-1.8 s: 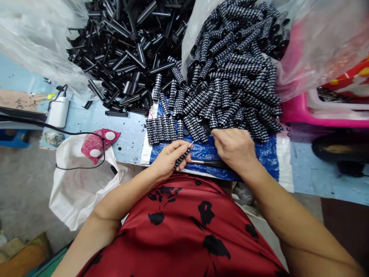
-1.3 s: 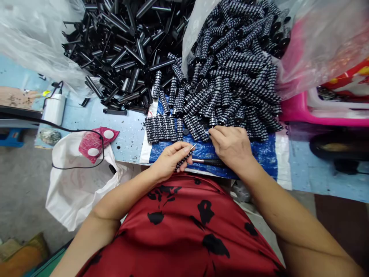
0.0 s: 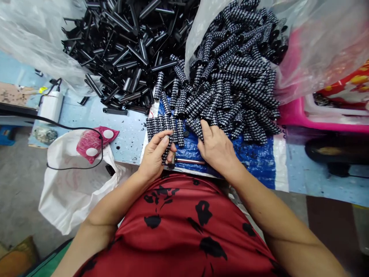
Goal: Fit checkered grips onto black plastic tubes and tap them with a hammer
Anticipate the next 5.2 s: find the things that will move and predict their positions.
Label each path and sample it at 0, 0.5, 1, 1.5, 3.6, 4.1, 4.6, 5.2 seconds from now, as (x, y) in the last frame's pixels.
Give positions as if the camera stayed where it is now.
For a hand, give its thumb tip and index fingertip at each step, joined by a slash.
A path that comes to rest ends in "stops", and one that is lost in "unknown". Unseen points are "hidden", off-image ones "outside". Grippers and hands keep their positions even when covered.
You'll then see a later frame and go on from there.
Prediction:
checkered grip: (167, 148) (167, 147) (175, 152) (182, 158) hidden hidden hidden hidden
translucent plastic bag: (205, 23) (205, 23) (205, 23) (205, 23) hidden hidden outside outside
small black end cap: hidden hidden (194, 132) (194, 141) hidden hidden hidden hidden
left hand: (171, 137)/(172, 133) (171, 138)/(172, 134) (180, 140)/(184, 139) (189, 148)/(191, 147) (183, 136)/(184, 142) (184, 135)/(185, 142) (177, 137)/(179, 145) (177, 136)/(179, 144)
right hand: (201, 137)/(204, 119) (211, 106)/(220, 91) (193, 135)/(192, 129) (196, 143)/(193, 136) unknown

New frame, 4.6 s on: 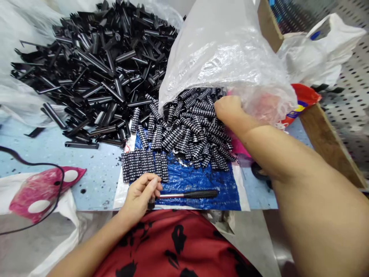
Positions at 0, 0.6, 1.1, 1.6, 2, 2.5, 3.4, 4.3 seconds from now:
checkered grip: hidden hidden hidden hidden hidden (148, 190) (174, 192) (181, 175)
translucent plastic bag: (222, 54) (223, 55) (223, 59) (224, 64) (225, 70) stops
left hand: (158, 179)/(160, 183) (158, 177)/(160, 181) (158, 175)/(161, 178) (159, 173)/(160, 177) (186, 195)/(191, 180) (154, 175)/(152, 168) (186, 185)/(179, 186) (189, 178)/(186, 163)

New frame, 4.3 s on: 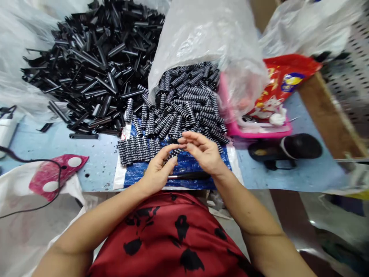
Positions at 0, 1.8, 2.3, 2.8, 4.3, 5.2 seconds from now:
small hammer with black handle: (184, 176) (184, 176) (184, 176) (184, 176) (179, 180) (227, 178)
checkered grip: (172, 155) hidden hidden hidden (158, 158) (158, 158)
translucent plastic bag: (208, 37) hidden hidden (209, 47) (189, 56) (189, 56)
left hand: (178, 157)/(177, 145) (174, 152)/(171, 142) (178, 155)/(176, 146) (178, 159)/(176, 152) (207, 273)/(196, 253) (130, 172)/(132, 175)

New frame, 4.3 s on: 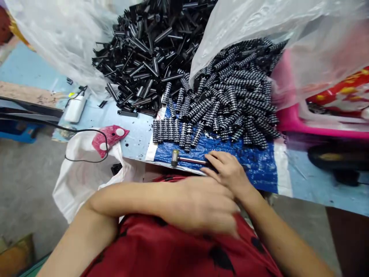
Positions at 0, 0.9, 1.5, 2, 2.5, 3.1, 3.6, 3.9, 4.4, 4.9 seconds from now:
small hammer with black handle: (206, 163) (267, 173) stops
checkered grip: (189, 138) (189, 138) (206, 134) (207, 141) (207, 140) (200, 142) (187, 148) (186, 156) (189, 163) (208, 157)
black plastic tube: hidden hidden hidden (136, 96) (127, 97) (137, 112) (179, 147) (178, 154) (189, 154) (203, 154)
left hand: (234, 240)/(221, 223) (163, 144)/(163, 148) (147, 104)/(147, 100) (142, 101)/(137, 96) (132, 104)/(128, 92) (138, 113)/(134, 109) (194, 151)/(190, 149) (182, 145)/(187, 155) (193, 155)/(193, 153) (207, 160)/(207, 154)
right hand: (204, 167)/(206, 155) (184, 155)/(186, 124) (209, 151)/(211, 116) (212, 126)/(198, 127) (206, 124)/(197, 131) (199, 127)/(193, 134) (188, 152)/(190, 130) (181, 173)/(191, 142) (182, 180)/(192, 158) (242, 168)/(253, 158)

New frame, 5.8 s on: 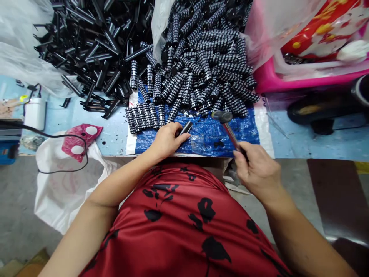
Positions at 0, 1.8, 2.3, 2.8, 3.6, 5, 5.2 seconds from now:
checkered grip: (162, 115) (162, 115) (162, 115) (166, 120) (149, 135) (171, 128) (167, 127)
black plastic tube: (184, 129) (81, 176) hidden hidden hidden hidden hidden
black plastic tube: hidden hidden hidden hidden hidden (106, 109) (150, 123)
left hand: (188, 135)/(182, 133) (87, 180)/(81, 177) (157, 137)/(156, 133) (158, 144)/(157, 147) (148, 133)/(156, 138) (113, 115)/(110, 110) (151, 124)/(151, 126)
right hand: (235, 153)/(236, 144) (165, 142)/(161, 111) (162, 132)/(157, 107) (172, 130)/(156, 110) (157, 106)/(162, 107) (164, 106)/(165, 118) (168, 106)/(165, 116)

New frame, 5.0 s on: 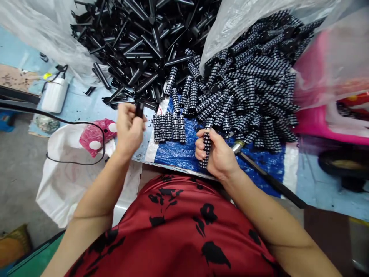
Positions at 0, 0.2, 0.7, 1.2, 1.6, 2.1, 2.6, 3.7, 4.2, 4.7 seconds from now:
small hammer with black handle: (269, 178) (269, 178) (269, 178) (269, 178) (269, 178) (269, 178) (269, 178) (231, 184) (259, 176) (254, 174)
checkered grip: (206, 148) (201, 147) (205, 156) (203, 166) (203, 170) (212, 171) (205, 170) (203, 154) hidden hidden
black plastic tube: (139, 111) (187, 139) (192, 153) (202, 156) (199, 163) (198, 165) (201, 165) (204, 150) (126, 179) hidden
left hand: (144, 118)/(142, 111) (191, 143)/(185, 141) (209, 164)/(196, 159) (207, 156)/(206, 153) (207, 165)/(203, 161) (208, 161)/(202, 160) (212, 163)/(202, 158) (208, 161)/(196, 153) (136, 187)/(127, 179) (135, 125)/(133, 123)
right hand: (209, 127)/(198, 134) (213, 127)/(200, 133) (190, 180)/(218, 143) (191, 178)/(215, 160) (192, 184)/(212, 158) (198, 189)/(223, 159) (196, 189)/(214, 157) (228, 184)/(226, 175) (236, 170)/(243, 162) (183, 143)/(174, 117)

